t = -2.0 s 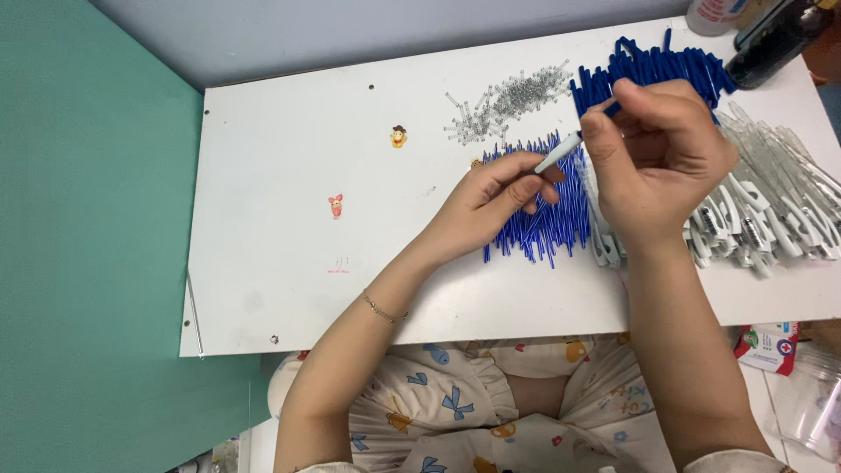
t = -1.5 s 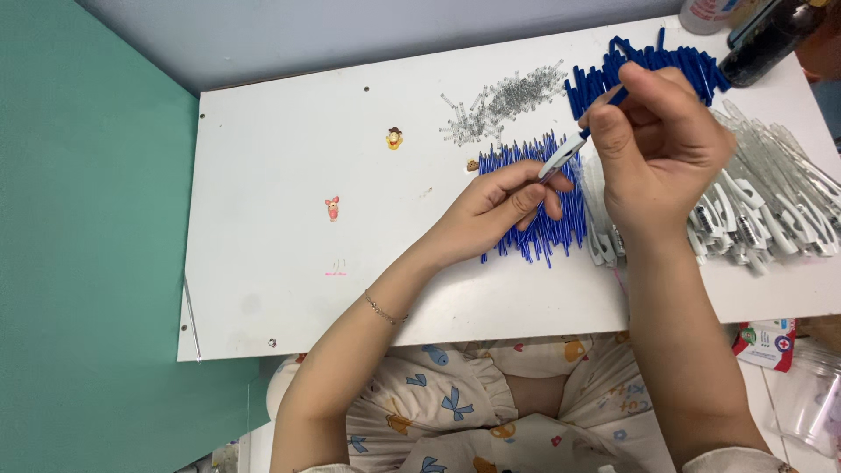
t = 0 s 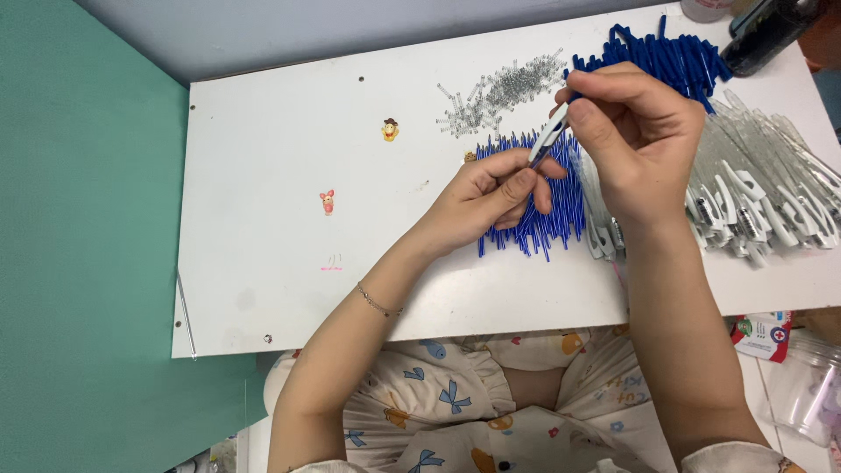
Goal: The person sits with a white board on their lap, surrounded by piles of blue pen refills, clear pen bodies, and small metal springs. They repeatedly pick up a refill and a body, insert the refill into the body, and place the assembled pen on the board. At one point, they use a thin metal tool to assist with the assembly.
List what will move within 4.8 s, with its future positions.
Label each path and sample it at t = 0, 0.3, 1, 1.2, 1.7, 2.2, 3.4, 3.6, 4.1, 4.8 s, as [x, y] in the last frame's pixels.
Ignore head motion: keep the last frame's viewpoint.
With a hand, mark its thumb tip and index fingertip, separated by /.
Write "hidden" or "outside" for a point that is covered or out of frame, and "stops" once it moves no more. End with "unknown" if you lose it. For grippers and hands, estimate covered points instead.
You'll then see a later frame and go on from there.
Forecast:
clear pen body with white clip and refill inside: [532, 163] [530, 164] [535, 165] [534, 164] [531, 158] [523, 148] [525, 157] [525, 156] [533, 160] [531, 166]
dark blue pen plunger tube: [560, 121] [556, 122] [564, 125] [561, 124] [559, 117] [542, 109] [542, 124] [543, 116] [578, 111] [623, 76]
left hand: [533, 173]/[561, 176] [533, 171]/[563, 173] [534, 175]/[569, 174] [534, 173]/[568, 177] [533, 169]/[564, 163] [520, 160]/[539, 178] [519, 159]/[544, 178] [518, 159]/[555, 163] [524, 166]/[552, 152] [523, 162]/[557, 169]
right hand: [570, 104]/[572, 84] [565, 107]/[572, 94] [595, 91]/[589, 78] [589, 94]/[580, 84] [583, 97]/[581, 76] [542, 116]/[559, 61] [547, 116]/[559, 86] [547, 111]/[561, 76] [592, 84]/[587, 92] [654, 52]/[634, 25]

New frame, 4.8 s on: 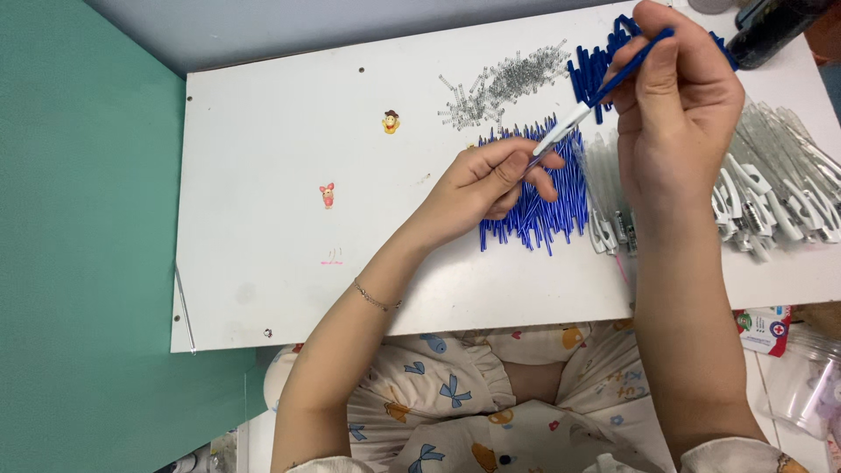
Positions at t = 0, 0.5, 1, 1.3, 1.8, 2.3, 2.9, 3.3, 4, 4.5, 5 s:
clear pen body with white clip and refill inside: [535, 159] [541, 166] [550, 178] [555, 178] [563, 182] [562, 175] [556, 173] [545, 169] [543, 170] [551, 172] [553, 173]
dark blue pen plunger tube: [629, 67] [642, 69] [619, 85] [624, 83] [619, 99] [627, 94] [604, 120] [584, 139] [585, 127] [604, 104] [605, 100]
left hand: [527, 155]/[561, 163] [535, 162]/[563, 180] [546, 173]/[569, 193] [548, 175]/[573, 194] [555, 182]/[582, 190] [552, 176]/[585, 178] [550, 173]/[580, 172] [537, 166]/[569, 161] [537, 167]/[572, 165] [544, 166]/[582, 174] [547, 168]/[582, 177]
right hand: [663, 42]/[642, 14] [675, 52]/[664, 16] [648, 62]/[635, 27] [654, 56]/[640, 33] [634, 72]/[615, 52] [646, 73]/[626, 61] [613, 112]/[597, 102] [594, 125]/[572, 122] [595, 118]/[579, 103] [617, 78]/[597, 66] [618, 74]/[600, 61]

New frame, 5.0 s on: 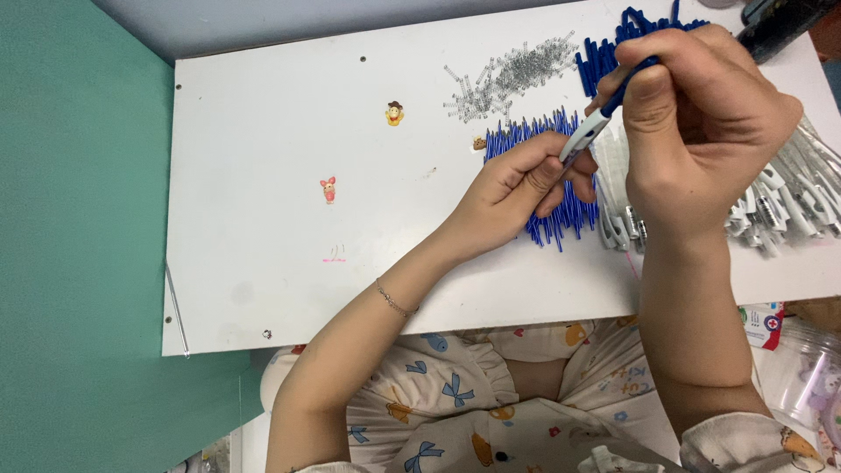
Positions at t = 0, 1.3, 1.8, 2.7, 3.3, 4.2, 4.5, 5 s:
dark blue pen plunger tube: [624, 88] [536, 112] [564, 96] [572, 97] [584, 86] [559, 117] [564, 117] [577, 111]
right hand: [642, 60]/[619, 49] [616, 68]/[601, 41] [636, 57]/[627, 39] [621, 59]/[613, 49] [636, 59]/[625, 22] [595, 78]/[599, 70] [597, 80]/[596, 74] [606, 84]/[611, 66]

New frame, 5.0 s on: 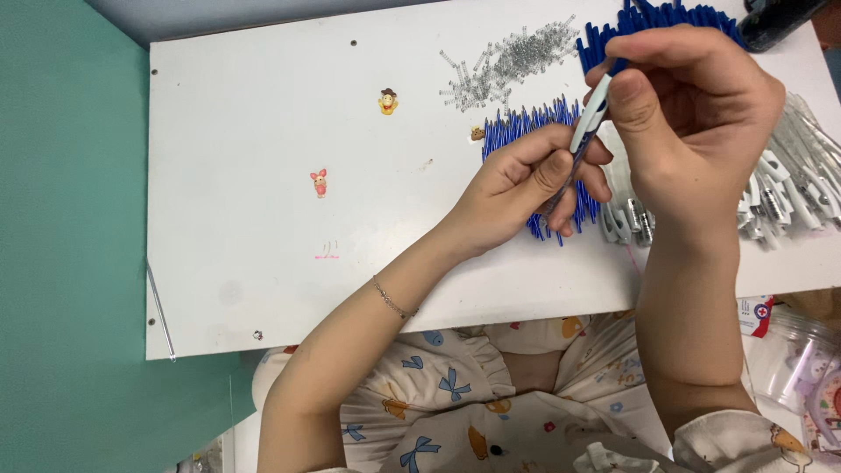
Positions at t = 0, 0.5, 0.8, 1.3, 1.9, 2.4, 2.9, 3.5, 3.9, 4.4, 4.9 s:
clear pen body with white clip and refill inside: [576, 154] [580, 156] [576, 153] [571, 148] [571, 137] [556, 130] [243, 125] [219, 165] [227, 163] stops
dark blue pen plunger tube: [598, 101] [604, 103] [595, 104] [588, 100] [587, 83] [572, 76] [242, 94] [237, 116] [233, 132] stops
empty clear pen body with white clip: hidden hidden hidden hidden hidden hidden hidden hidden hidden [660, 109] [464, 99]
left hand: [569, 156]/[601, 163] [571, 159]/[604, 167] [567, 158]/[600, 163] [562, 153]/[580, 167] [562, 142]/[579, 145] [554, 129]/[566, 143] [237, 133]/[249, 117] [250, 113]/[238, 103] [501, 148]/[487, 151] [551, 177]/[553, 145] [469, 119]/[483, 119]
right hand: [613, 72]/[618, 52] [621, 67]/[614, 58] [613, 69]/[611, 57] [586, 84]/[595, 58] [565, 90]/[591, 27] [547, 90]/[590, 16] [520, 116]/[541, 55] [622, 54]/[616, 44] [674, 124]/[702, 138] [670, 102]/[677, 115] [619, 54]/[655, 50]

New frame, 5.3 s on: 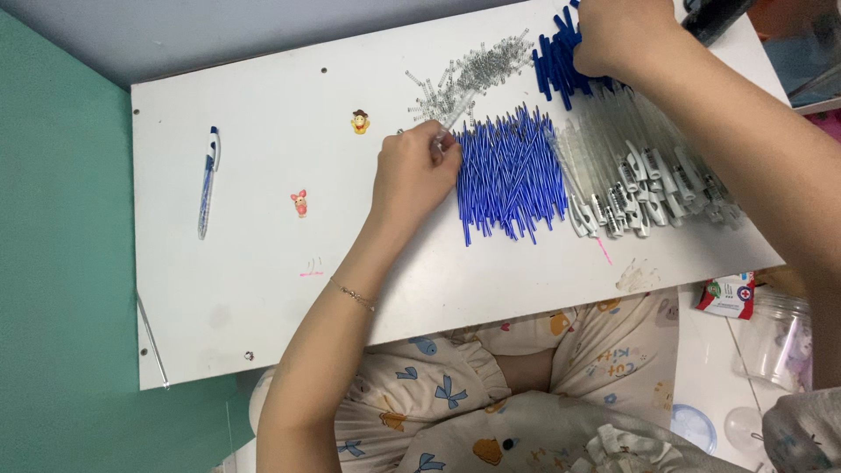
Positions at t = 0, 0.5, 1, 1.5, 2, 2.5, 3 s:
empty clear pen body with white clip: [440, 134] [448, 140] [445, 136] [411, 103] [419, 114] [411, 119] [390, 100]
dark blue pen plunger tube: hidden hidden hidden hidden hidden [559, 101] [542, 97]
left hand: [449, 147]/[452, 156] [468, 154]/[455, 165] [448, 149]/[443, 168] [411, 102]/[424, 95] [417, 113]/[425, 111] [402, 119]/[413, 116] [386, 106]/[403, 91]
right hand: [591, 52]/[605, 54] [584, 65]/[600, 59] [564, 53]/[578, 78] [469, 212]/[489, 216] [490, 208]/[503, 214] [534, 112]/[544, 121] [527, 100]/[516, 87]

